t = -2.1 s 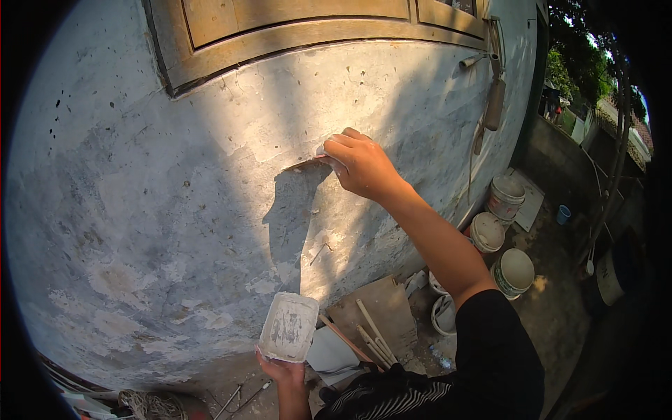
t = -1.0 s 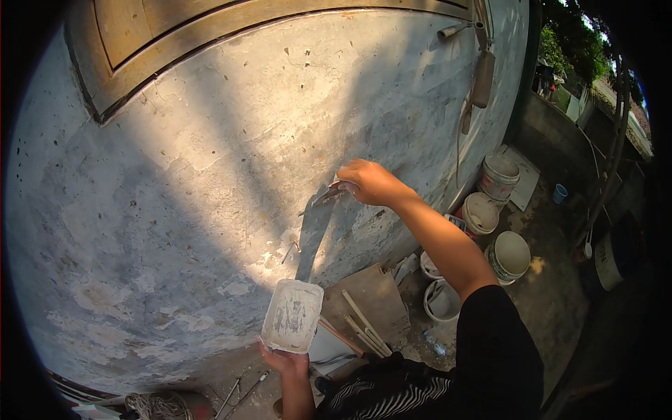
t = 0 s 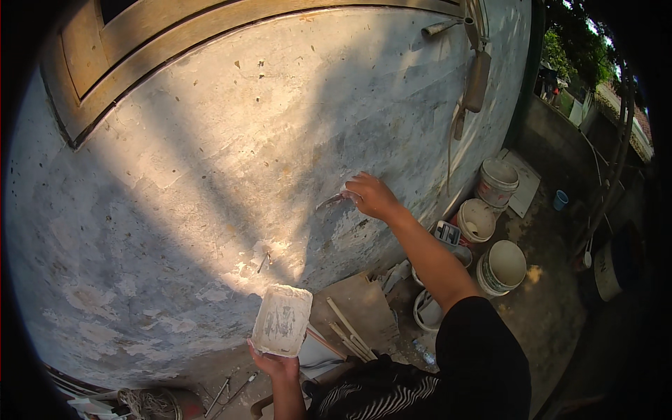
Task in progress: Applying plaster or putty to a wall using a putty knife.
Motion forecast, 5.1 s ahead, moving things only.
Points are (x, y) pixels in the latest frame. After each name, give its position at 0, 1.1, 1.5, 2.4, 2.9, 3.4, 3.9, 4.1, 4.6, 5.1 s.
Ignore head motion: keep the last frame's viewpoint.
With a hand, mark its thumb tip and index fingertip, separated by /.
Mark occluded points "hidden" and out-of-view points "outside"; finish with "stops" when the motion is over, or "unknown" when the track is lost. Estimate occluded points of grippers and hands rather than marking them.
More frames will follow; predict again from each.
white plastic putty tray: (282, 320) (297, 322) (293, 323) (287, 320) (284, 319) (282, 316) (287, 315) (289, 316) (287, 326) (288, 326)
red putty knife: (334, 198) (355, 165) (337, 189) (320, 226) (319, 231) (350, 173) (352, 168) (350, 164) (342, 183) (355, 213)
right hand: (351, 188)/(349, 184) (372, 160)/(370, 151) (349, 180)/(345, 170) (336, 217)/(334, 214) (337, 225)/(330, 223) (364, 174)/(363, 169) (367, 168)/(364, 166) (368, 161)/(365, 159) (356, 178)/(350, 176) (366, 209)/(362, 207)

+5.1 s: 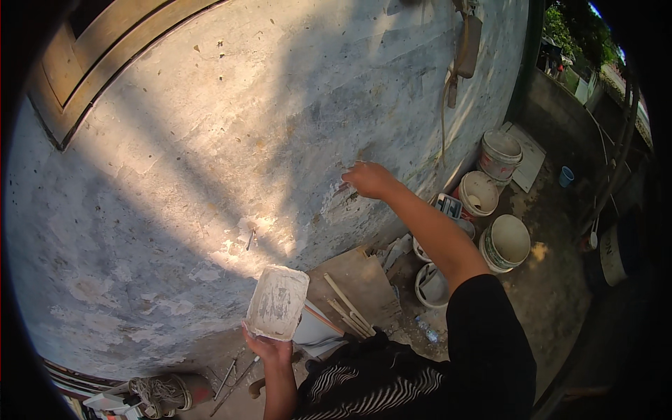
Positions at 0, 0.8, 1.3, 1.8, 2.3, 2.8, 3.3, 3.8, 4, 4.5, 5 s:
white plastic putty tray: (277, 302) (274, 303) (269, 305) (273, 303) (288, 286) (275, 299) (255, 319) (241, 326) (232, 325) (232, 333) (236, 330)
red putty knife: (342, 185) (364, 173) (373, 208) (360, 188) (307, 240) (301, 267) (283, 292) (252, 329) (244, 325) (249, 288) (248, 290)
left hand: (240, 323)/(256, 301) (238, 322)/(254, 300) (235, 325)/(251, 302) (240, 323)/(255, 302) (253, 308)/(268, 285) (247, 319)/(253, 295) (233, 341)/(243, 314) (218, 341)/(230, 318) (210, 341)/(220, 317) (206, 348)/(219, 321) (213, 341)/(222, 316)
right hand: (353, 180)/(349, 179) (371, 183)/(370, 178) (376, 208)/(375, 202) (368, 192)/(367, 187) (317, 243)/(319, 236) (309, 275)/(314, 260) (289, 301)/(292, 291) (264, 338)/(262, 327) (254, 335)/(253, 326) (254, 302)/(258, 295) (250, 304)/(253, 299)

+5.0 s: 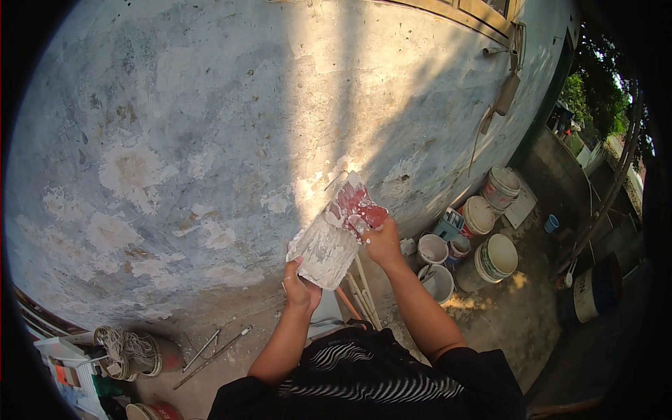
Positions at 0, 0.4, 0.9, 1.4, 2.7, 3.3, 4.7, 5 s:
white plastic putty tray: (327, 248) (321, 244) (319, 244) (311, 241) (313, 242) (304, 248) (334, 268) (346, 267)
red putty knife: (356, 207) (358, 216) (353, 214) (332, 227) (351, 205) (328, 227) (330, 253) (328, 232)
left hand: (299, 257)/(306, 236) (296, 261)/(302, 237) (302, 266)/(298, 235) (292, 253)/(297, 231) (277, 254)/(293, 234) (270, 252)/(292, 235) (295, 235)/(327, 241) (304, 237)/(333, 242)
right hand: (355, 220)/(356, 218) (365, 226)/(364, 221) (356, 221)/(353, 217) (339, 231)/(334, 228) (355, 219)/(357, 207) (336, 232)/(335, 221) (340, 256)/(330, 252) (346, 235)/(334, 225)

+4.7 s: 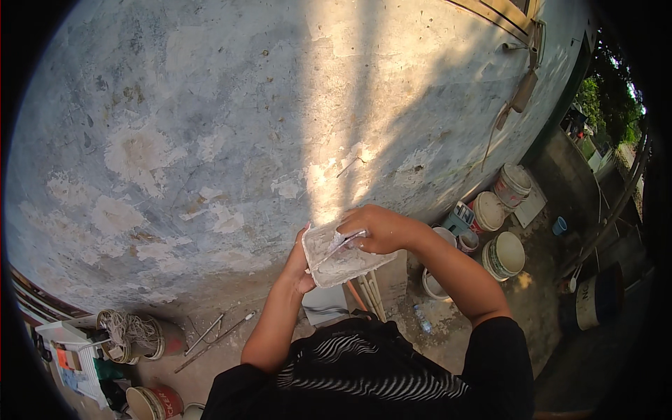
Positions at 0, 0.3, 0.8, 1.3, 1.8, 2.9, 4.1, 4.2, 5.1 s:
white plastic putty tray: (344, 257) (357, 257) (341, 262) (335, 247) (330, 237) (325, 240) (330, 238) (330, 238) (322, 236)
red putty knife: (341, 243) (341, 220) (332, 243) (332, 237) (325, 234) (349, 214) (376, 195) (376, 193) (365, 208)
left hand: (306, 222)/(338, 229) (314, 224)/(344, 231) (310, 226)/(334, 231) (303, 229)/(329, 226) (293, 227)/(319, 221) (289, 227)/(314, 216) unknown
right hand: (352, 246)/(341, 241) (359, 224)/(347, 214) (356, 247)/(344, 235) (346, 238)/(344, 226) (339, 242)/(342, 233) (358, 225)/(357, 212) (396, 198)/(400, 185) (397, 195)/(403, 178) (379, 220)/(390, 200)

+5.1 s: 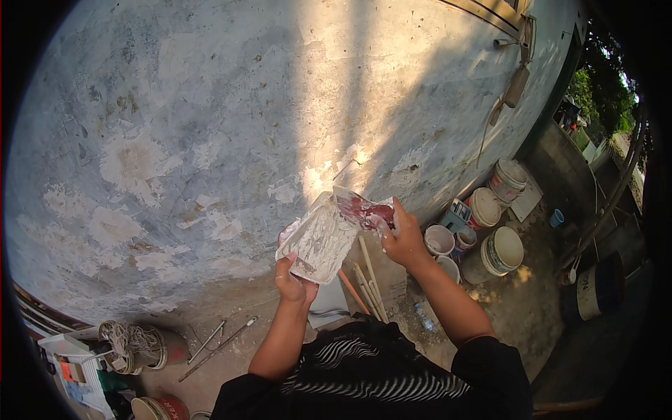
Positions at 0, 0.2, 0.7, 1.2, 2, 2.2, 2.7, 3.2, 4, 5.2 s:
white plastic putty tray: (321, 239) (326, 239) (324, 237) (335, 229) (363, 204) (361, 201) (371, 196) (380, 194) (393, 191) (394, 183)
red putty knife: (363, 210) (373, 206) (368, 219) (370, 225) (388, 166) (386, 174) (396, 167) (398, 172) (415, 163) (424, 160)
left hand: (292, 255)/(300, 223) (293, 258)/(302, 224) (302, 263)/(301, 225) (316, 252)/(310, 221) (340, 222)/(338, 191) (339, 215)/(335, 186) (352, 206)/(349, 181) unknown
right hand: (377, 221)/(387, 201) (379, 219)/(381, 205) (365, 235)/(363, 232) (371, 240)/(369, 238) (404, 174)/(404, 158) (402, 182)/(401, 165) (411, 171)/(412, 162) (414, 177)/(412, 164) (426, 172)/(425, 162) (426, 171)/(425, 170)

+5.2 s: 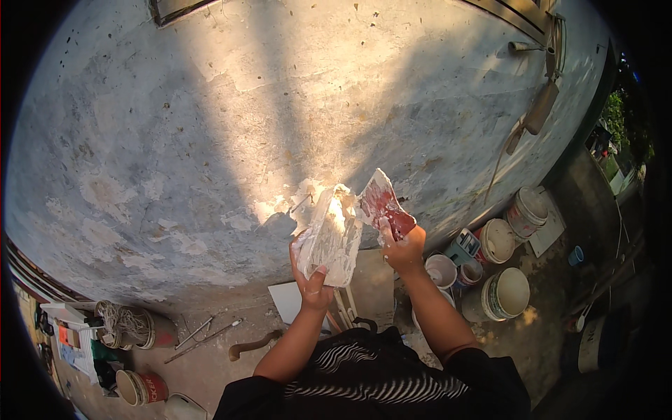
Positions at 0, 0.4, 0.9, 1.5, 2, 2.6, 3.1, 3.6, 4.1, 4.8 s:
white plastic putty tray: (332, 236) (326, 237) (331, 236) (325, 229) (328, 230) (334, 237) (321, 246) (313, 255) (298, 263) hidden
red putty knife: (385, 206) (374, 218) (369, 230) (360, 245) (360, 255) (354, 264) (360, 246) (409, 237) (409, 221) (418, 218)
left hand: (322, 270)/(307, 231) (316, 269)/(303, 230) (314, 253)/(309, 225) (314, 248)/(306, 223) (318, 245)/(309, 226) (344, 264)/(327, 235) (292, 256)/(299, 238) (277, 259)/(296, 246) (263, 266)/(282, 256) unknown
right hand: (385, 221)/(386, 219) (372, 233)/(372, 236) (370, 246)/(370, 244) (361, 257)/(361, 257) (356, 266)/(351, 262) (356, 264)/(349, 264) (366, 255)/(357, 254) (412, 239)/(410, 232) (417, 215)/(412, 210) (424, 209)/(418, 205)

